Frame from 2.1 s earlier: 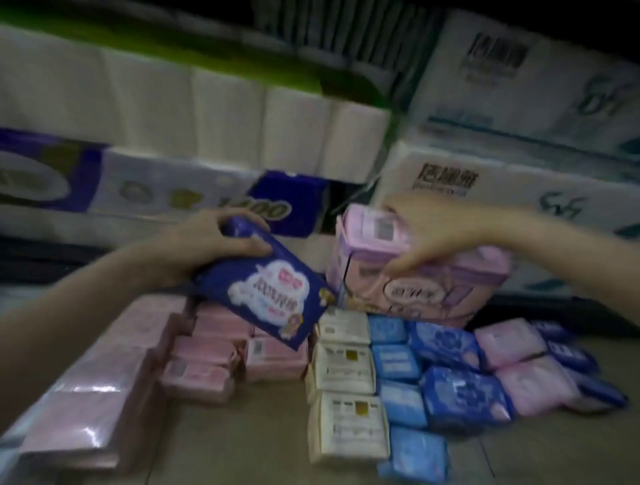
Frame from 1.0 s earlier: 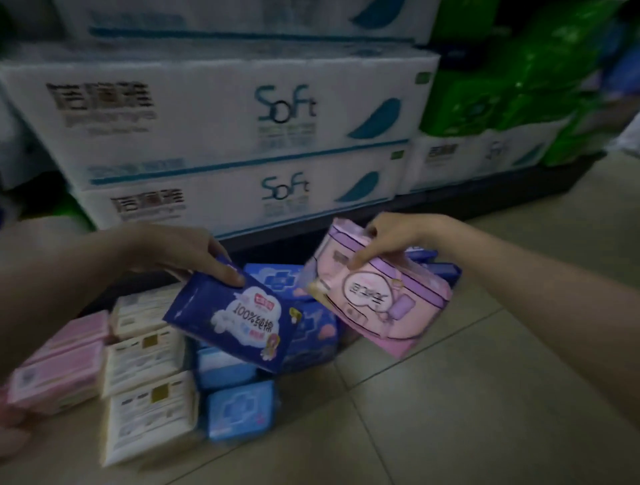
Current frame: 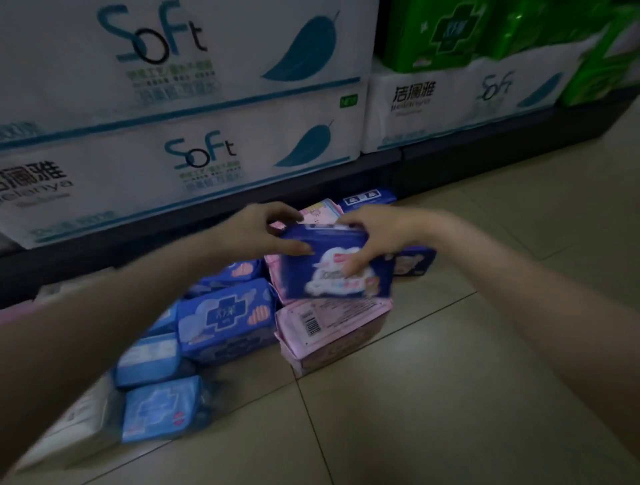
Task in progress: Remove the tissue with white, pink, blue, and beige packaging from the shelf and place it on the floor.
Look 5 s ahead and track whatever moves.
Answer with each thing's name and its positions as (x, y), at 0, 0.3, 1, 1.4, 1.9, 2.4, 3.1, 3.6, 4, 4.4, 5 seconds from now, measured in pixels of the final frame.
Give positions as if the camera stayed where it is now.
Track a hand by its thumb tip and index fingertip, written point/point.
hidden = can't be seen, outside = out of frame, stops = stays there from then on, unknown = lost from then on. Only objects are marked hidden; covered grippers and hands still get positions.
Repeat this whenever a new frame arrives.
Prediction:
navy tissue pack with cloud print: (335, 263) (423, 280) (411, 274) stops
left hand: (309, 252)/(305, 224) (309, 335)/(333, 280) (187, 213)/(214, 191) unknown
right hand: (341, 273)/(334, 242) (430, 284)/(421, 261) (323, 174)/(302, 126) unknown

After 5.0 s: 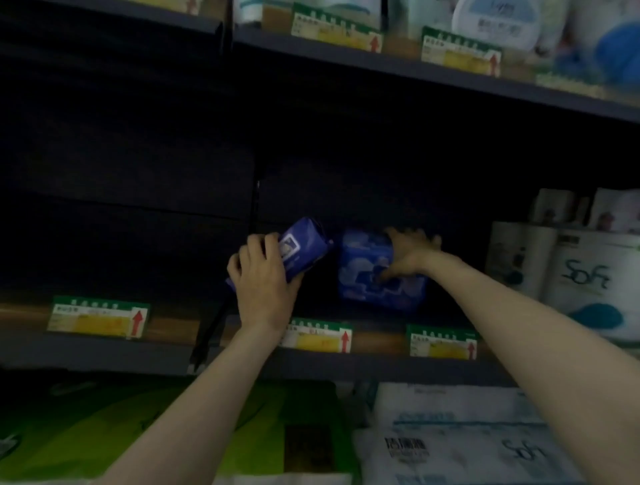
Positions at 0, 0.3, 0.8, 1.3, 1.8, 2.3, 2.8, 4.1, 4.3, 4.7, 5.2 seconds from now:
navy tissue pack with cloud print: (294, 250) (306, 202) outside outside outside outside outside outside stops
large blue tissue pack with cross logo: (380, 270) (397, 215) outside outside outside outside stops
left hand: (298, 273)/(274, 243) (313, 234)/(266, 211) outside outside outside outside outside outside outside outside outside
right hand: (372, 282)/(384, 226) (398, 238)/(445, 170) outside outside outside outside outside outside outside outside outside

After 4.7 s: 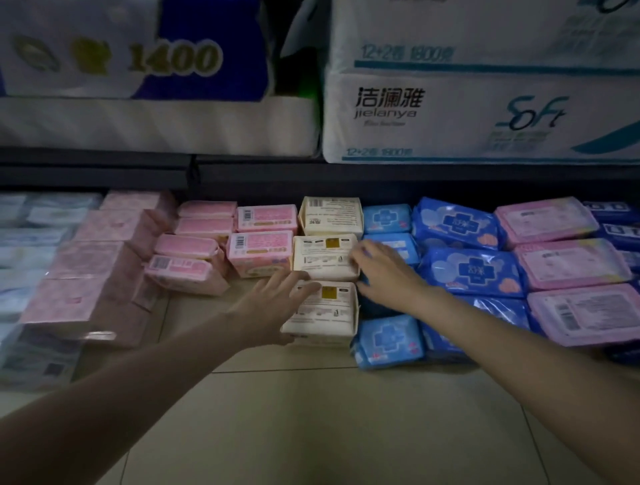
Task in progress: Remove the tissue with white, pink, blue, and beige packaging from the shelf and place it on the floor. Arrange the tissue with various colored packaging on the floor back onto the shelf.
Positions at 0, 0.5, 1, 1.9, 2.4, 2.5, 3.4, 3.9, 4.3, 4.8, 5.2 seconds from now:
cream tissue pack: (332, 217) (324, 219) (323, 231) (462, 123) hidden hidden outside outside outside stops
cream tissue pack: (325, 257) (325, 257) (325, 257) (329, 198) hidden hidden outside outside outside outside outside
left hand: (301, 335)/(322, 276) (305, 331)/(315, 261) (284, 371)/(293, 303) (333, 190)/(314, 168) unknown
right hand: (351, 280)/(346, 252) (330, 241)/(330, 201) (324, 254)/(330, 211) (484, 104)/(496, 77) unknown

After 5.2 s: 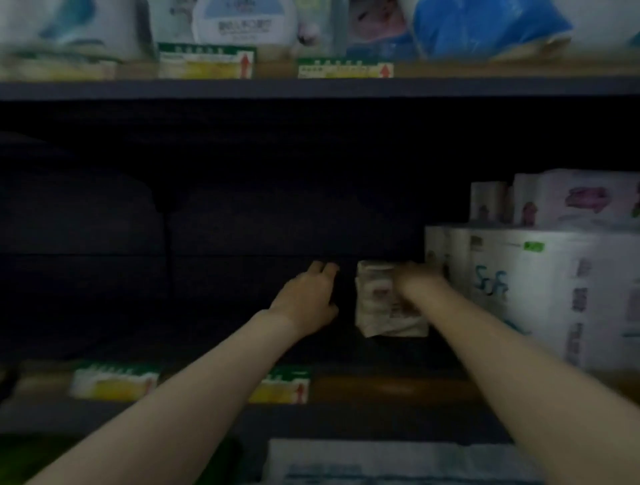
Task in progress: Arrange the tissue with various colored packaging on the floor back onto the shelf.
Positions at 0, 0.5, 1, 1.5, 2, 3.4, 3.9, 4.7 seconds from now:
cream tissue pack: (390, 305) hidden hidden hidden (276, 462) hidden hidden hidden
cream tissue pack: outside outside outside outside (342, 306) hidden hidden hidden
left hand: (336, 302)/(340, 264) outside outside outside (217, 439)/(235, 433) unknown
right hand: (397, 288)/(398, 269) outside outside outside (342, 345)/(370, 257) outside outside outside

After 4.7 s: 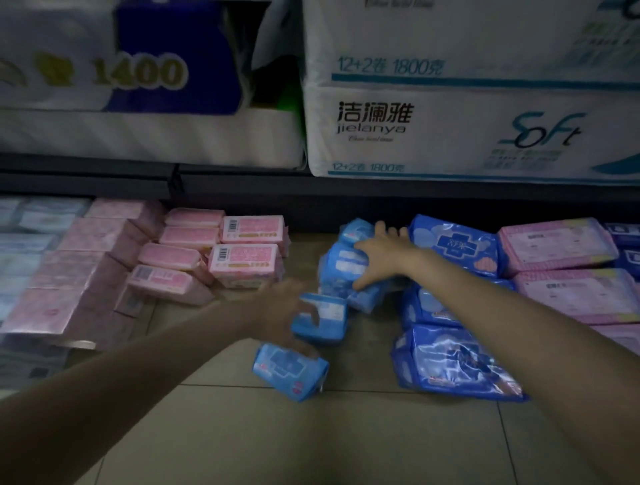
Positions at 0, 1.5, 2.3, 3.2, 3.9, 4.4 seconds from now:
pair of small light blue tissue packs: (355, 267) hidden outside hidden hidden outside
small light blue tissue pack: (322, 317) hidden hidden (317, 317) (435, 45) hidden
small light blue tissue pack: (290, 370) hidden hidden (291, 368) (296, 152) hidden

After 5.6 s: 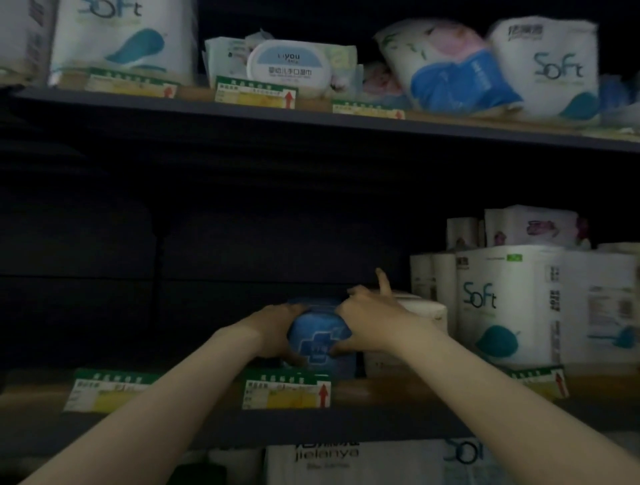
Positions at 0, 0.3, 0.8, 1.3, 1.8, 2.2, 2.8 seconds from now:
small light blue tissue pack: (321, 343) (324, 340) (330, 341) (333, 343) (331, 344) (338, 337) hidden
left hand: (306, 363)/(312, 305) (312, 355)/(306, 298) (307, 319)/(310, 286) (338, 348)/(332, 285) (321, 368)/(329, 303) (330, 348)/(321, 290) unknown
right hand: (326, 351)/(344, 324) (335, 334)/(337, 297) (423, 323)/(393, 280) (416, 333)/(364, 287) (403, 335)/(363, 309) (405, 314)/(368, 279) outside

